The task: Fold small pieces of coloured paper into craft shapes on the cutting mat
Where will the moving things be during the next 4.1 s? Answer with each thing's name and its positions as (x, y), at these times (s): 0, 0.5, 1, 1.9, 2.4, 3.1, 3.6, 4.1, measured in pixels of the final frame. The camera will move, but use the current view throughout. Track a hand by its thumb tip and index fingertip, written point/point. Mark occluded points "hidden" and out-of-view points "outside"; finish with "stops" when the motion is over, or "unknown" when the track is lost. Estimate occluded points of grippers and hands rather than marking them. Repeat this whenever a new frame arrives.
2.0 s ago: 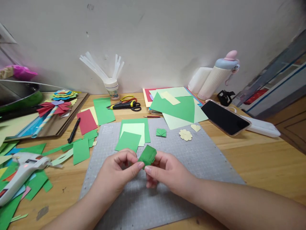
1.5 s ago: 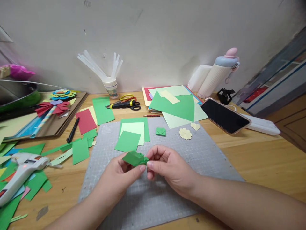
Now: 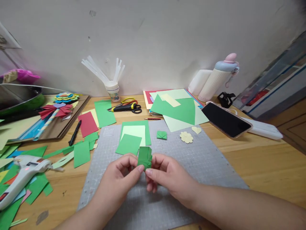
small folded green paper piece: (145, 158) (147, 159) (152, 165) (152, 167) (152, 167) (154, 168) (153, 171) (154, 172)
left hand: (146, 166)/(140, 174) (147, 168)/(137, 174) (146, 165)/(142, 170) (145, 170)/(140, 176) (145, 169)/(140, 175) (145, 165)/(142, 172) (148, 173)/(140, 183) (148, 176)/(138, 178)
right hand: (144, 170)/(147, 173) (144, 169)/(146, 173) (143, 173)/(146, 176) (146, 166)/(151, 174) (146, 168)/(151, 175) (148, 167)/(152, 173) (145, 171)/(153, 175) (147, 174)/(152, 178)

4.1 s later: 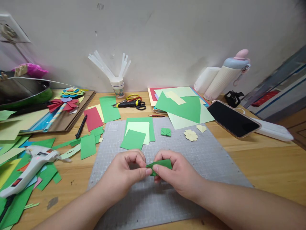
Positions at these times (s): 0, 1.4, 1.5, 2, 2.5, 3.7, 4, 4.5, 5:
small folded green paper piece: (159, 166) (148, 150) (149, 151) (145, 156) (147, 159) (154, 164) (155, 168) (157, 171) (154, 156)
left hand: (154, 169)/(143, 171) (143, 152)/(140, 159) (144, 153)/(141, 160) (151, 161)/(151, 165) (154, 163)/(155, 167) (146, 163)/(147, 169) (146, 166)/(147, 172) (148, 169)/(155, 172) (149, 163)/(152, 163)
right hand: (152, 167)/(156, 171) (151, 164)/(150, 160) (150, 165)/(150, 163) (152, 159)/(155, 160) (155, 161)/(161, 164) (151, 164)/(153, 165) (151, 170)/(153, 173) (154, 162)/(156, 164) (154, 152)/(156, 161)

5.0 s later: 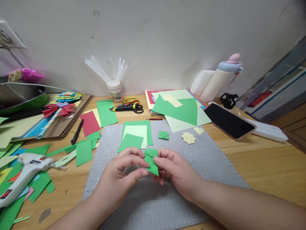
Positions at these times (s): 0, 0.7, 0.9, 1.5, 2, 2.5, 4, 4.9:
small folded green paper piece: (152, 162) (148, 164) (147, 164) (144, 163) (146, 167) (146, 167) (145, 171) (143, 167)
left hand: (146, 169)/(149, 169) (148, 168)/(142, 155) (151, 169)/(144, 158) (152, 167)/(147, 168) (151, 168)/(144, 169) (151, 167)/(145, 169) (152, 173)/(144, 170) (147, 168)/(139, 171)
right hand: (151, 158)/(154, 167) (150, 164)/(155, 172) (154, 158)/(153, 171) (148, 162)/(153, 167) (148, 163)/(155, 168) (148, 167)/(157, 171) (148, 168)/(155, 172) (147, 174)/(154, 176)

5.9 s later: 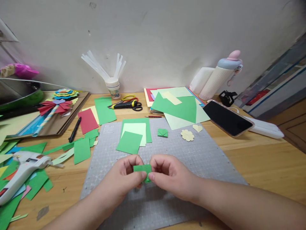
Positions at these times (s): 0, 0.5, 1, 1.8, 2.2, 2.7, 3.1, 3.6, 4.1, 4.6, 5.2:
small folded green paper piece: (142, 171) (144, 169) (144, 170) (146, 176) (145, 165) (144, 163) (145, 164) (145, 167) (144, 167) (149, 176) (150, 181)
left hand: (149, 174)/(142, 174) (151, 168)/(143, 171) (151, 168)/(142, 173) (149, 176)/(144, 179) (147, 162)/(140, 166) (147, 163)/(140, 169) (149, 167)/(142, 171) (147, 169)/(141, 174) (147, 169)/(141, 173) (147, 165)/(144, 173) (148, 169)/(143, 179)
right hand: (148, 178)/(157, 179) (147, 171)/(157, 174) (146, 171)/(155, 172) (146, 163)/(153, 170) (146, 167)/(152, 170) (149, 165)/(151, 167) (148, 169)/(156, 173) (151, 163)/(155, 168) (150, 164)/(154, 170) (153, 173)/(159, 175) (153, 175)/(160, 181)

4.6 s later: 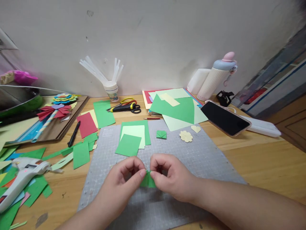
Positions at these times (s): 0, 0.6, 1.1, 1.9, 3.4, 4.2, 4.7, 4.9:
small folded green paper piece: (148, 180) (148, 184) (147, 179) (144, 163) (148, 168) (151, 185) (152, 172) (151, 165)
left hand: (145, 168)/(143, 176) (146, 172)/(141, 183) (146, 168)/(140, 178) (139, 166)/(137, 167) (149, 171)/(141, 177) (144, 180)/(142, 187) (138, 177)/(136, 183) (149, 174)/(146, 183)
right hand: (151, 176)/(157, 177) (152, 178)/(158, 184) (150, 174)/(157, 176) (151, 157)/(149, 157) (147, 168)/(152, 172) (149, 185)/(154, 186) (150, 171)/(159, 173) (149, 161)/(159, 167)

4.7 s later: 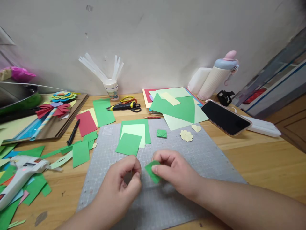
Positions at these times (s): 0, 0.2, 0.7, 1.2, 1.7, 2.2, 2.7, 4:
small folded green paper piece: (153, 171) (152, 164) (149, 168) (149, 168) (151, 174) (153, 165) (162, 146) (161, 133)
green paper square: (129, 144) (129, 144) (129, 144) (129, 144) (129, 144) (129, 144) (129, 145) (139, 148)
left hand: (138, 175)/(136, 182) (149, 173)/(146, 181) (154, 178)/(151, 187) (154, 176)/(147, 187) (148, 172)/(142, 183) (145, 161)/(142, 169) (134, 156)/(135, 144) (135, 154)/(136, 155)
right hand: (151, 169)/(160, 172) (150, 160)/(159, 166) (147, 169)/(158, 172) (147, 168)/(157, 172) (147, 164)/(152, 169) (152, 155)/(157, 161) (158, 147)/(155, 141) (144, 146)/(137, 142)

